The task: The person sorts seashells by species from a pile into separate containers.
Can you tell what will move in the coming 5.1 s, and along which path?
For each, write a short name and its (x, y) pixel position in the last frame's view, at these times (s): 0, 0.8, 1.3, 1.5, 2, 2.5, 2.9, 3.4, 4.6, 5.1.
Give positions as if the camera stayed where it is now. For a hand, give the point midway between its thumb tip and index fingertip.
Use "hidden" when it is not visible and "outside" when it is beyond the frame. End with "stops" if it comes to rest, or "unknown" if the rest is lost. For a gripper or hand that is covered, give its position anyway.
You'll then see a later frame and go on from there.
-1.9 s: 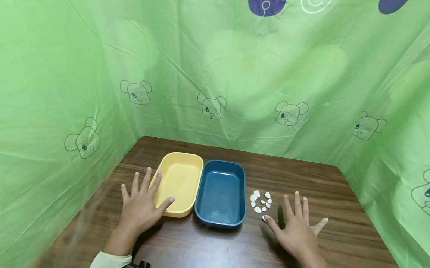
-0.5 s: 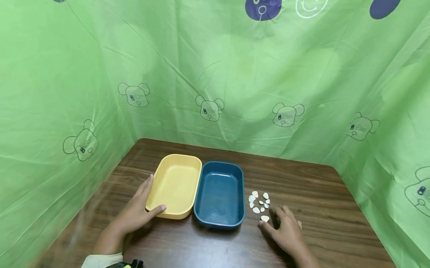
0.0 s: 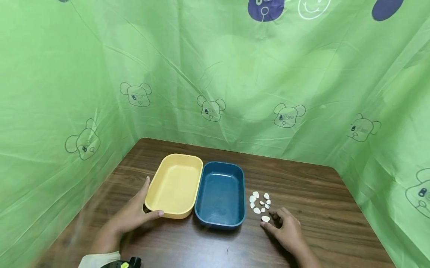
white seashell: (265, 219) (266, 218) (266, 218) (266, 218) (266, 218) (267, 216) (270, 211) (267, 201) (243, 182) (209, 192)
right hand: (264, 221) (265, 224) (266, 224) (265, 224) (265, 223) (266, 221) (268, 215) (266, 206) (242, 184) (238, 182)

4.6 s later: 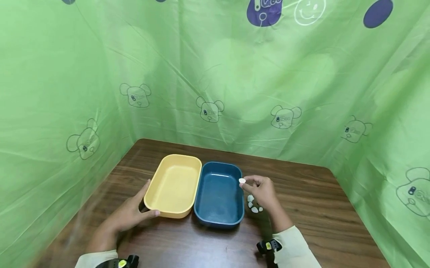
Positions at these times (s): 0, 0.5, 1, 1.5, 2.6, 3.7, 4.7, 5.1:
white seashell: (242, 181) (208, 191) stops
right hand: (240, 184) (237, 182) (241, 182) (250, 186) (258, 191) (262, 198) (261, 196) (261, 192)

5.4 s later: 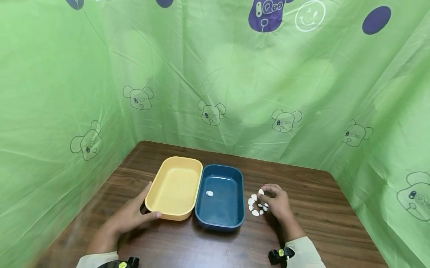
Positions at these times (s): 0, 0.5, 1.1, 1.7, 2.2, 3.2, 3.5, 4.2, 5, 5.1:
white seashell: (261, 191) (257, 187) (245, 190) (237, 193) (231, 201) stops
right hand: (259, 193) (255, 188) (243, 190) (235, 194) (237, 193) (251, 198) (254, 201) (267, 206) (256, 213) (255, 214)

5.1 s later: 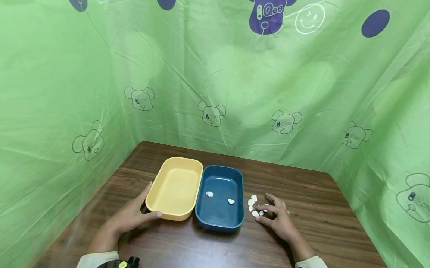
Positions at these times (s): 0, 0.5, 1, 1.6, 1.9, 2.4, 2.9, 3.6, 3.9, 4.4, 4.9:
white seashell: (255, 214) (255, 213) (255, 214) (258, 214) (259, 214) (261, 210) (261, 204) (246, 197) (240, 196) (238, 195) (234, 209)
right hand: (255, 215) (254, 215) (254, 216) (257, 217) (259, 217) (261, 213) (261, 207) (245, 199) (240, 198) (237, 197) (238, 194)

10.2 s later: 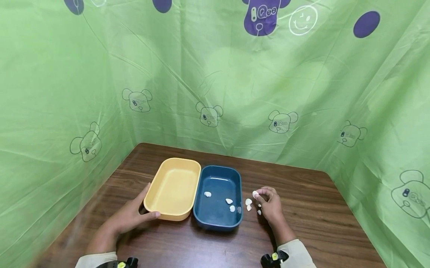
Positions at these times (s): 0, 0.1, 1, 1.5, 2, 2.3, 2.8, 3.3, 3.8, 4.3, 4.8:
white seashell: (255, 194) (255, 194) (250, 189) (240, 190) (235, 194) (232, 197) (229, 207) stops
right hand: (255, 195) (255, 195) (249, 191) (238, 194) (233, 198) (231, 200) (233, 198) (239, 195) (245, 194) (250, 193) (253, 196)

